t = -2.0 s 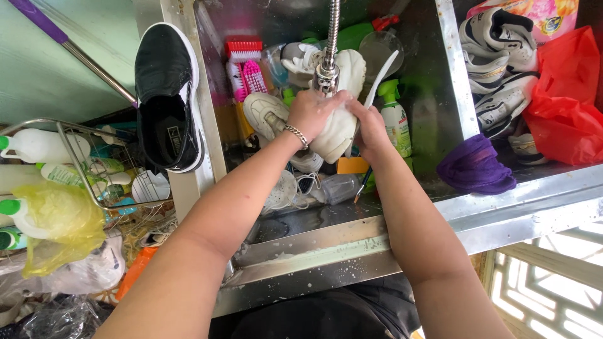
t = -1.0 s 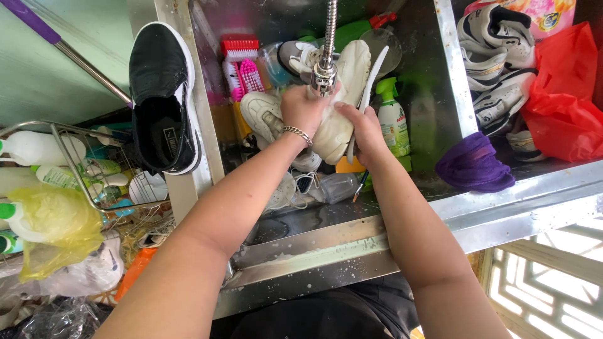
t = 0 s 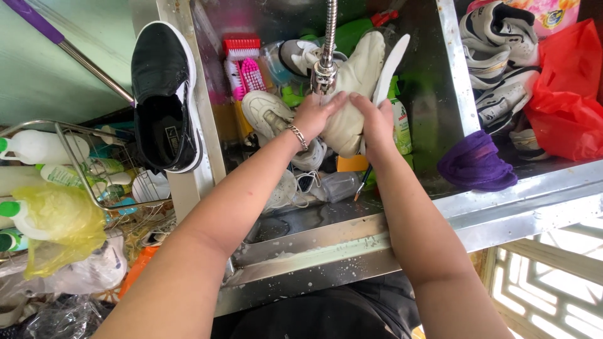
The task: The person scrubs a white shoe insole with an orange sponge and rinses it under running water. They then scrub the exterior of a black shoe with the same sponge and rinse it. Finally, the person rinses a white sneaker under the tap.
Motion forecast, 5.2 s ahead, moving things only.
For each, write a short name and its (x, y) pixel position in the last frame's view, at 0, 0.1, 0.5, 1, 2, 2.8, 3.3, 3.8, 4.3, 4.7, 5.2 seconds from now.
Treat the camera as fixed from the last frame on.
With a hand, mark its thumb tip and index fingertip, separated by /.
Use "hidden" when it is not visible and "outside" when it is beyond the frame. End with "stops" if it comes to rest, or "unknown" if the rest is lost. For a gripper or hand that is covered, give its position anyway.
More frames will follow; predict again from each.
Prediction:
white sneaker: (351, 94) (353, 92) (374, 128) (293, 197) (255, 270) (256, 261) (255, 260) (268, 277) (296, 184) (305, 133) (321, 131)
white shoe insole: (383, 87) (385, 83) (414, 127) (370, 179) (304, 328) (262, 269) (257, 258) (272, 286) (298, 190) (309, 148) (325, 147)
left hand: (353, 97)/(339, 106) (359, 101)/(340, 108) (325, 119)/(323, 123) (270, 215)/(270, 161) (237, 284)/(226, 236) (247, 288)/(218, 238) (243, 288)/(217, 240) (244, 300)/(247, 254) (272, 214)/(273, 169) (299, 105)/(295, 95) (323, 93)/(323, 80)
right hand: (345, 91)/(364, 97) (342, 99)/(373, 98) (374, 122)/(378, 123) (338, 182)/(353, 190) (290, 323)/outside (254, 281)/(274, 262) (274, 283)/(271, 257) (270, 292)/(267, 282) (314, 176)/(308, 138) (323, 146)/(323, 110) (337, 136)/(327, 109)

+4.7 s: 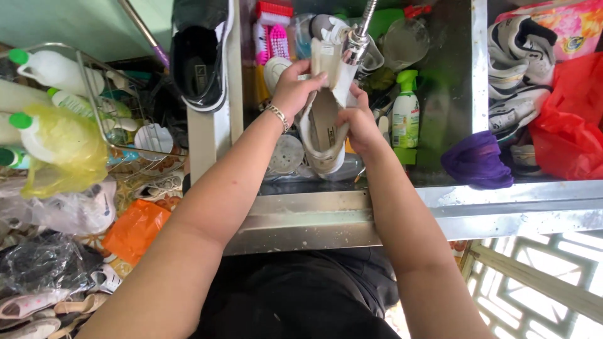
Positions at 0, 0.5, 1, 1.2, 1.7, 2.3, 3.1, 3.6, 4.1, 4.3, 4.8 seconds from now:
white sneaker: (326, 105) (339, 109) (342, 110) (338, 117) (337, 87) (336, 87) (341, 92) (344, 86) (359, 76) (368, 73) (369, 77)
white shoe insole: (326, 121) (340, 124) (342, 126) (344, 138) hidden hidden hidden hidden hidden hidden hidden
left hand: (327, 76)/(324, 67) (349, 72)/(352, 59) (357, 62)/(351, 81) (364, 104)/(368, 89) (320, 98)/(342, 75) (337, 94)/(313, 78) (334, 88)/(328, 77) (339, 84)/(330, 66) (347, 80)/(339, 58) (355, 81)/(343, 69) (339, 83)/(339, 73)
right hand: (340, 121)/(345, 88) (354, 115)/(348, 90) (352, 112)/(345, 91) (357, 100)/(351, 88) (354, 98)/(361, 71) (353, 103)/(361, 68) (339, 95)/(360, 81) (347, 89)/(365, 71) (357, 69)/(382, 63) (363, 70)/(394, 68) (364, 73)/(393, 73)

